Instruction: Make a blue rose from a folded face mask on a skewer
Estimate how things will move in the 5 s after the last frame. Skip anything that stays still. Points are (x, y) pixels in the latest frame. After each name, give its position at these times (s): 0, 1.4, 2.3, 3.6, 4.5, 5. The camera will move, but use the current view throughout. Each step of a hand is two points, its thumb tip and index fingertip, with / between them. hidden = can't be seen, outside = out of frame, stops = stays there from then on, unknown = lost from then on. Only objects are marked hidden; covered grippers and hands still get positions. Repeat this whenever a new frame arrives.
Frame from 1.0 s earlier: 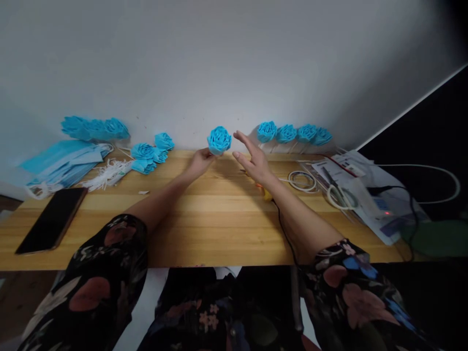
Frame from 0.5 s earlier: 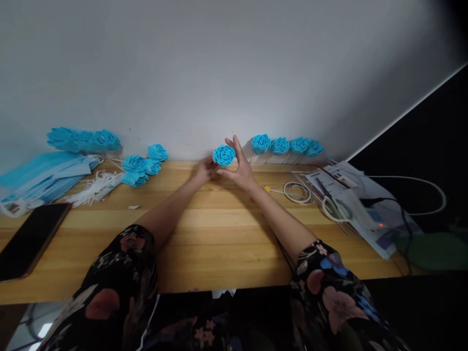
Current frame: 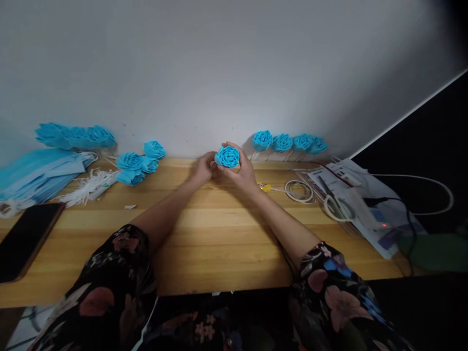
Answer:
blue mask rose on a skewer: (227, 157) (225, 151) (219, 147) (228, 152) stops
right hand: (216, 167)/(222, 144) (230, 157)/(222, 138) (249, 138)/(244, 146) (219, 163)/(223, 142) (221, 165)/(223, 137) (218, 176)/(222, 133)

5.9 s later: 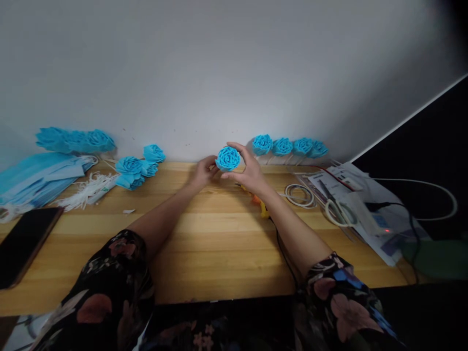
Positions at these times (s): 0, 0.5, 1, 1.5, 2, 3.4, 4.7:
blue mask rose on a skewer: (228, 159) (227, 159) (226, 161) (225, 160) (224, 160) (233, 158) (216, 142)
left hand: (223, 167)/(222, 165) (222, 167)/(222, 164) (225, 169)/(221, 163) (223, 166)/(221, 165) (224, 166)/(220, 165) (222, 161)/(219, 164) (219, 156)/(216, 159)
right hand: (216, 176)/(222, 144) (217, 173)/(219, 143) (214, 185)/(218, 141) (216, 173)/(218, 147) (214, 179)/(220, 144) (225, 162)/(223, 151) (321, 134)/(307, 158)

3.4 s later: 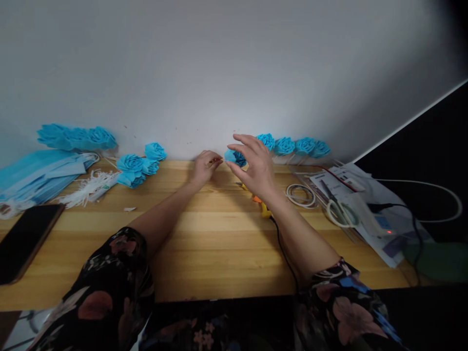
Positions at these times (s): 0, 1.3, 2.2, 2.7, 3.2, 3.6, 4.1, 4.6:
blue mask rose on a skewer: (234, 157) (217, 141) (234, 160) (234, 160) (233, 162) (233, 163) (226, 159) (227, 163)
left hand: (224, 159)/(221, 163) (220, 155)/(217, 158) (231, 169)/(230, 167) (233, 170)/(229, 168) (231, 171)/(227, 170) (232, 171)/(227, 169) (229, 169)/(227, 165) (232, 168)/(229, 166)
right hand: (226, 161)/(224, 150) (326, 133)/(310, 158) (219, 180)/(227, 128) (218, 177)/(222, 136) (221, 184)/(225, 129) (219, 176)/(226, 131) (221, 183)/(226, 128) (219, 178)/(226, 131)

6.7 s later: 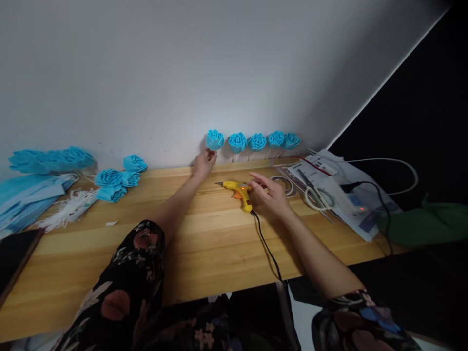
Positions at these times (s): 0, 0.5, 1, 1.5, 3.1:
right hand: (251, 184)/(245, 174) (251, 184)/(245, 175) (251, 184)/(244, 177) (250, 184)/(244, 177) (237, 180)/(237, 185)

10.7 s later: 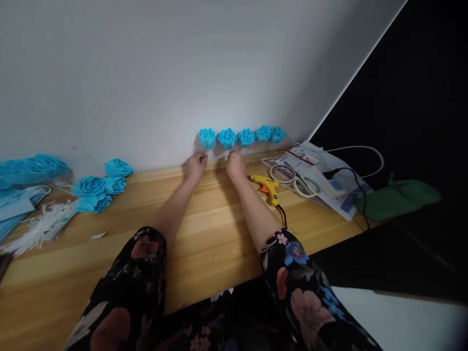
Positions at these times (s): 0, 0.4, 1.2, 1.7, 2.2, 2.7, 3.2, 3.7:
right hand: (232, 157)/(228, 159) (228, 156)/(225, 158) (227, 152)/(226, 157) (226, 152)/(227, 156) (246, 153)/(247, 157) (241, 153)/(244, 155) (243, 150)/(245, 153) (245, 150)/(247, 152)

